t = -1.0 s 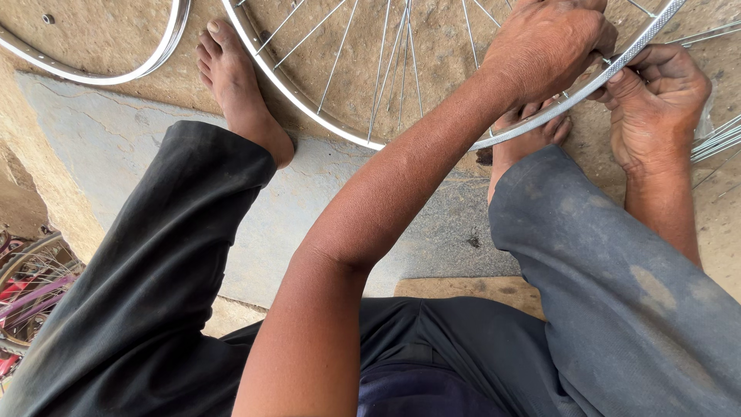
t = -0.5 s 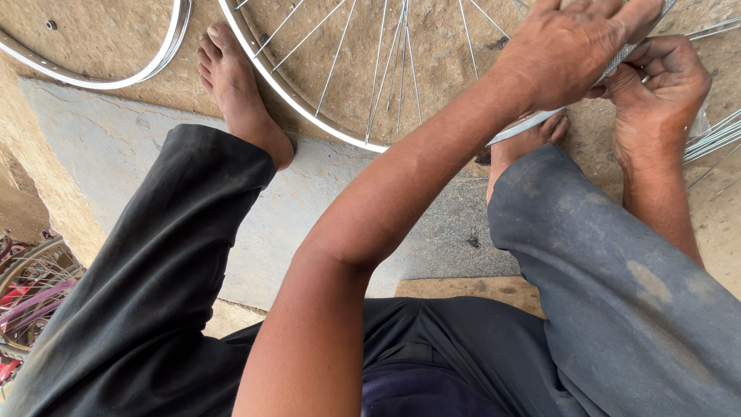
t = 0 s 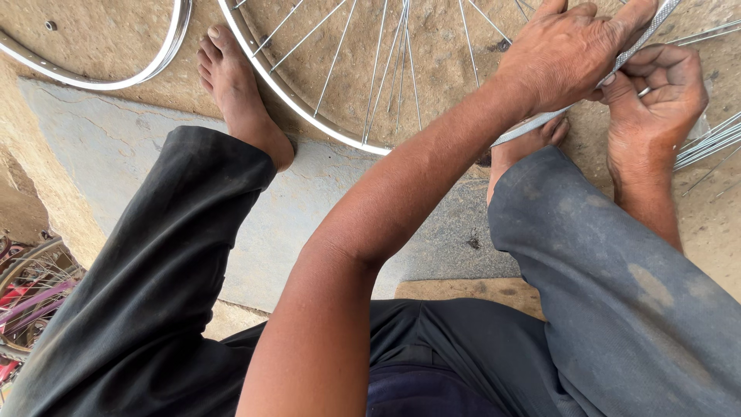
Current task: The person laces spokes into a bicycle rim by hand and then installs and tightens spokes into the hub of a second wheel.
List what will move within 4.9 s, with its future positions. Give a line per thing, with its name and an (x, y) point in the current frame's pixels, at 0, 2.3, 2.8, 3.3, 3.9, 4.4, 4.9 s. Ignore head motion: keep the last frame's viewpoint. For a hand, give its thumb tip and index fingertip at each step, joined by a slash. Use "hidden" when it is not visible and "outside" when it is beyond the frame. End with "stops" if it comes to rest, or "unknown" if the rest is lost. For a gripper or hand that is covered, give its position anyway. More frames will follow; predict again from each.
left hand: (606, 88)/outside (629, 17)/(628, 8) unknown
right hand: (607, 68)/(633, 61) (677, 21)/(675, 25) (672, 35)/(670, 41) (665, 33)/(659, 38) (659, 35)/(667, 32) (662, 37)/(675, 35) (703, 63)/(707, 49)

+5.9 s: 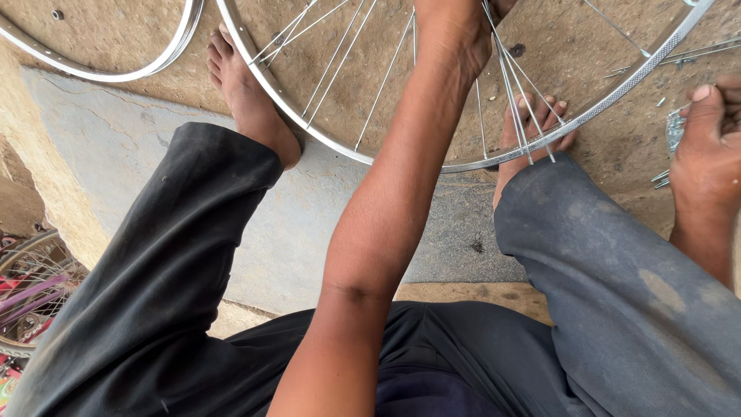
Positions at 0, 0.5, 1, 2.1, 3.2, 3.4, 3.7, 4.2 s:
right hand: (695, 105)/(703, 92) (557, 71)/(534, 68) (608, 64)/(603, 48) (573, 113)/(581, 110) (575, 108)/(583, 108) (575, 107)/(584, 107) (586, 110)/(593, 105) (615, 97)/(630, 91)

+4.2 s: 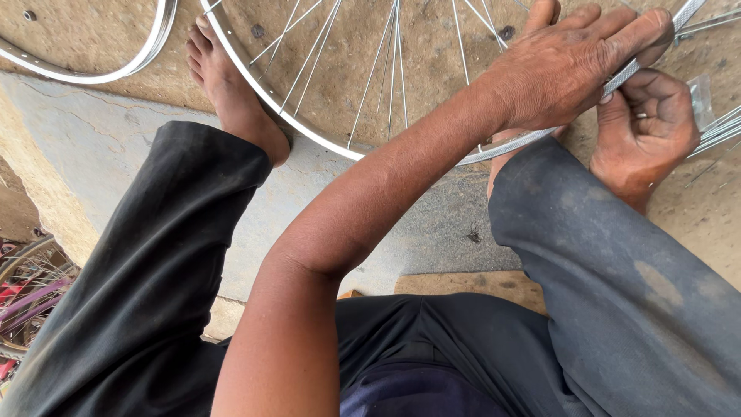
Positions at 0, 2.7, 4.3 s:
silver spoked bicycle wheel: (434, 52) (446, 51) (453, 55)
left hand: (606, 72)/(663, 22) (644, 3)/outside unknown
right hand: (612, 87)/(628, 80) (708, 17)/(702, 16) (703, 34)/(687, 35)

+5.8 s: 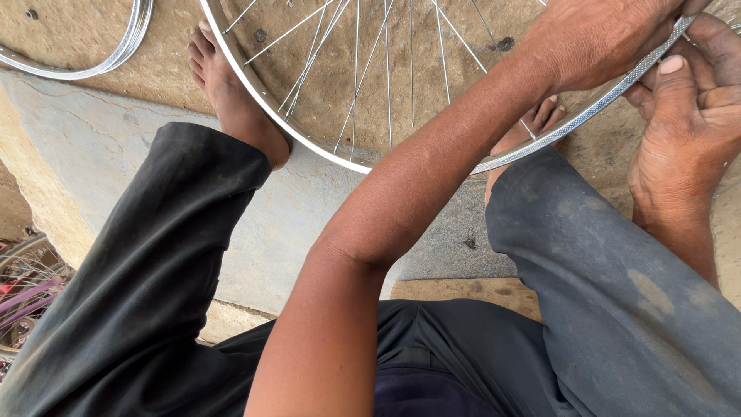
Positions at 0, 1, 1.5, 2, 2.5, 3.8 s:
silver spoked bicycle wheel: (440, 60) (435, 37) (428, 16) (435, 20) (435, 13) (427, 7)
left hand: (669, 36)/(678, 9) (622, 51)/(646, 32) (568, 104)/(572, 82) (584, 97)/(570, 74) (579, 98)/(583, 60) (580, 102)/(597, 52)
right hand: (673, 66)/(677, 32) (591, 108)/(601, 80) (582, 18)/outside outside outside outside

